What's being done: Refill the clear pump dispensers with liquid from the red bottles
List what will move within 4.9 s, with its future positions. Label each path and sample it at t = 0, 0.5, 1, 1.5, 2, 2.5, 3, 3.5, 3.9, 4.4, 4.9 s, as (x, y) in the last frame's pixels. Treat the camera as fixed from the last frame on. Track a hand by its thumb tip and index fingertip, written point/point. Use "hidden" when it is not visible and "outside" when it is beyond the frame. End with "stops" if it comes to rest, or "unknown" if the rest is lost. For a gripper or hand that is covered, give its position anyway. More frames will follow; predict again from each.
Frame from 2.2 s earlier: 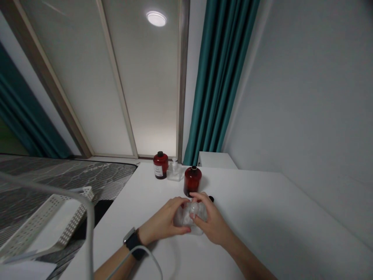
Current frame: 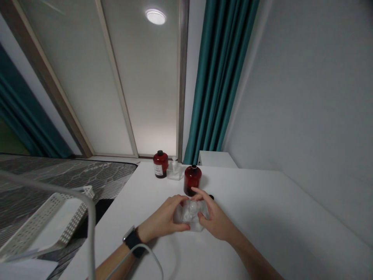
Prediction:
clear pump dispenser: (192, 214) (192, 214) (191, 214) (191, 214) (190, 213) (189, 212) (188, 208) (176, 195) (173, 187) (169, 185) (167, 184)
black bottle cap: (212, 198) (212, 198) (212, 198) (212, 198) (212, 198) (212, 198) (212, 198) (212, 198) (212, 198) (210, 197) (204, 193)
left hand: (187, 230)/(190, 201) (187, 229)/(191, 200) (187, 229)/(191, 200) (186, 229)/(190, 200) (186, 227)/(189, 201) (186, 225)/(188, 200) (186, 219)/(186, 199) (173, 201)/(173, 184) (167, 192)/(165, 178) (165, 190)/(161, 174) (164, 189)/(166, 175)
right hand: (201, 216)/(192, 189) (202, 214)/(192, 190) (197, 213)/(193, 189) (194, 211)/(191, 191) (193, 211)/(192, 201) (191, 210)/(189, 193) (191, 208)/(190, 191) (211, 192)/(206, 184) (218, 202)/(207, 192) (211, 199)/(205, 194) (207, 195)/(204, 193)

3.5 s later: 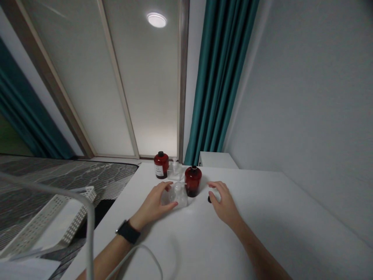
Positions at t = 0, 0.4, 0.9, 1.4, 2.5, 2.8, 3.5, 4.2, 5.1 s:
clear pump dispenser: (177, 196) (173, 188) (170, 186) stops
red bottle: (193, 182) (193, 182) (193, 182) (193, 182) (191, 185) (191, 195) (193, 212) stops
black bottle cap: (210, 199) (210, 199) (210, 198) (205, 194) (190, 169) (188, 178) (193, 194) stops
left hand: (174, 201)/(173, 185) (167, 192)/(165, 179) (165, 190)/(162, 175) (165, 190)/(166, 176) (173, 200)/(179, 191) (175, 203)/(182, 190) (187, 215)/(191, 200) stops
right hand: (211, 193)/(206, 185) (218, 203)/(208, 193) (211, 200)/(205, 195) (208, 196)/(205, 194) (194, 171)/(193, 169) (194, 181)/(193, 179) (197, 199)/(193, 196) (197, 200)/(194, 195) (197, 200)/(195, 190)

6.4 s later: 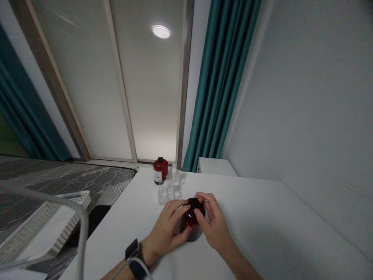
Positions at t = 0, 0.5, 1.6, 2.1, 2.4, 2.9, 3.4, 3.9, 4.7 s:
red bottle: (192, 221) (192, 221) (191, 221) (191, 220) (190, 220) (192, 221) (179, 229) (143, 214) (140, 210)
black bottle cap: (195, 203) (194, 203) (192, 204) (193, 203) (193, 204) (194, 204) (182, 209) (149, 191) (142, 192)
left hand: (185, 224)/(191, 207) (185, 223)/(191, 207) (198, 208)/(190, 203) (196, 208)/(190, 200) (197, 208)/(190, 200) (197, 210)/(191, 202) (187, 217)/(182, 206) (154, 190)/(146, 190) (141, 199)/(143, 192)
right hand: (196, 210)/(195, 196) (196, 210)/(195, 196) (185, 232)/(186, 201) (185, 229)/(188, 203) (184, 229)/(188, 203) (184, 231)/(188, 203) (179, 235)/(179, 205) (181, 219)/(176, 210) (165, 181)/(159, 177)

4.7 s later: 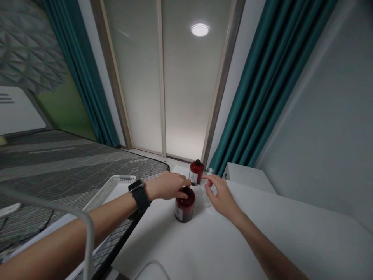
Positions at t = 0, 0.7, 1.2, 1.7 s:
red bottle: (185, 206) (174, 175) (177, 168) (179, 166)
black bottle cap: (186, 190) (174, 163) (178, 157) (179, 155)
left hand: (186, 197)/(186, 190) (177, 166)/(175, 163) (180, 157)/(178, 156) (180, 156)/(180, 154)
right hand: (207, 184)/(201, 179) (195, 163)/(197, 162) (192, 162)/(192, 159) (191, 160)/(190, 159)

